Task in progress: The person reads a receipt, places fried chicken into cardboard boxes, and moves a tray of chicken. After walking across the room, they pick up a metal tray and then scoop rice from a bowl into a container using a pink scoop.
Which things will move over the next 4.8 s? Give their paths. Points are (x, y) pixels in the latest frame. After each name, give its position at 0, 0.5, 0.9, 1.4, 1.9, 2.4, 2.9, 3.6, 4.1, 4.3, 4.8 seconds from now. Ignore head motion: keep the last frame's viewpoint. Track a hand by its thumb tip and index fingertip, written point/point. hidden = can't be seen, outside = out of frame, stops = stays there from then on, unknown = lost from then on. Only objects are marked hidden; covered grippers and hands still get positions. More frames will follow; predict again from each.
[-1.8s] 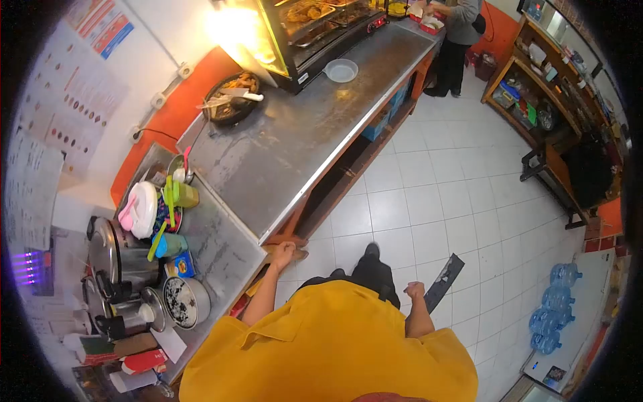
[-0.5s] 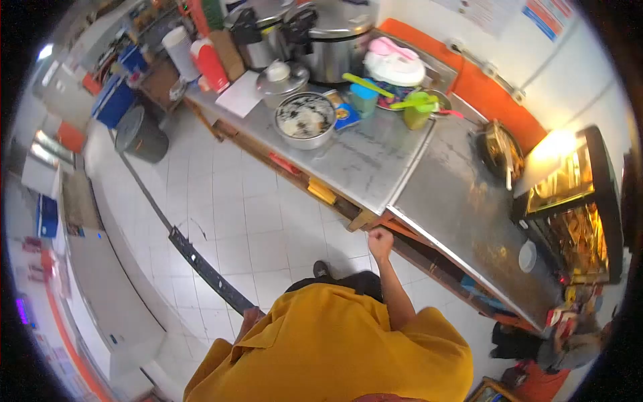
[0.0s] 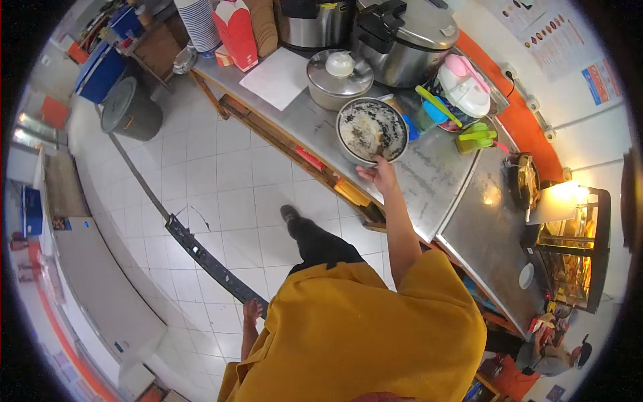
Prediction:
steel pot lid: (340, 72) (340, 72) (340, 72) (342, 72) (334, 75) (260, 76) (270, 86) stops
small white cup: (340, 64) (340, 64) (340, 63) (361, 70) (429, 158) (423, 161) stops
pink scoop: (462, 68) (462, 68) (462, 68) (462, 68) (462, 68) (462, 68) (461, 67) (384, 135) (367, 120) (355, 138) (358, 130)
left hand: (255, 299)/(258, 301) (209, 246)/(213, 249) (204, 170)/(207, 172) (336, 54)/(338, 47) (338, 64)/(335, 53) (269, 72)/(260, 61) (277, 85)/(275, 69) (338, 128)/(334, 124) (340, 128)/(342, 115) (339, 124)/(341, 113) (340, 120)/(344, 108)
right hand: (377, 154)/(370, 157) (384, 153)/(395, 165) (334, 62)/(349, 53) (385, 61)/(384, 58) (443, 157)/(443, 155) (453, 119)/(460, 121) (470, 69)/(473, 62) (393, 132)/(399, 134) (373, 116)/(378, 124) (364, 136)/(372, 132) (370, 127)/(374, 127)

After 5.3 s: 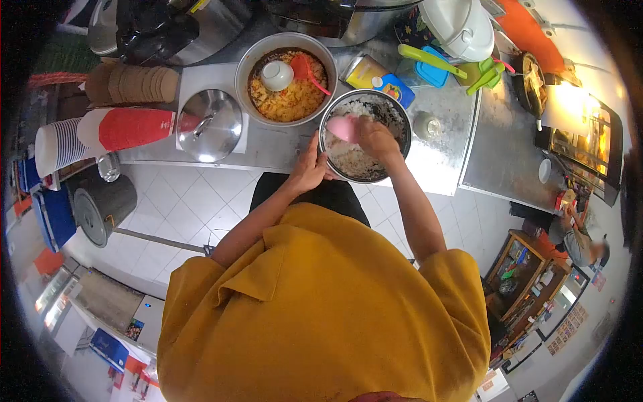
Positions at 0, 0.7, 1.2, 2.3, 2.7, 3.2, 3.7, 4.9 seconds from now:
pink scoop: (345, 129) (352, 147) (305, 87) (348, 145) (344, 146) (320, 89) (371, 128) (365, 134)
right hand: (363, 133)/(363, 125) (371, 143)/(376, 148) (323, 94)/(321, 98) (361, 151)/(362, 151) (360, 151)/(359, 147) (338, 92)/(333, 85) (380, 126)/(387, 131) (374, 133)/(381, 134)

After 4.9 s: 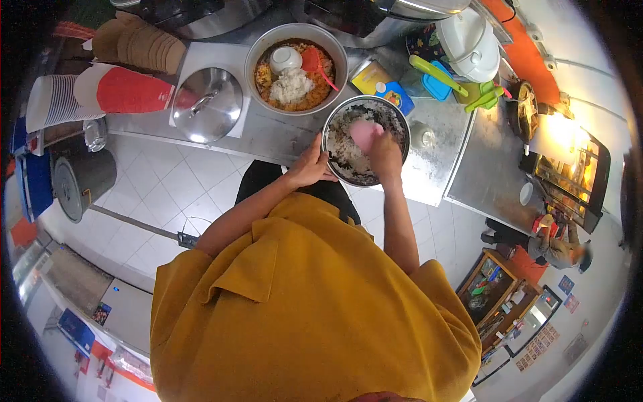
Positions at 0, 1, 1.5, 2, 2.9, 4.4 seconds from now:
steel pot lid: (207, 105) (207, 105) (207, 105) (207, 105) (209, 104) (300, 67)
pink scoop: (365, 135) (357, 139) (354, 151) (352, 135) (397, 146) (425, 127)
left hand: (328, 155)/(322, 134) (333, 157)/(327, 134) (333, 156)/(328, 133) (329, 155)/(327, 129) (215, 112)/(196, 97) (312, 71)/(292, 57)
right hand: (375, 135)/(380, 137) (371, 151)/(370, 148) (368, 156)/(369, 153) (368, 139)/(366, 149) (412, 148)/(407, 160) (438, 139)/(428, 143)

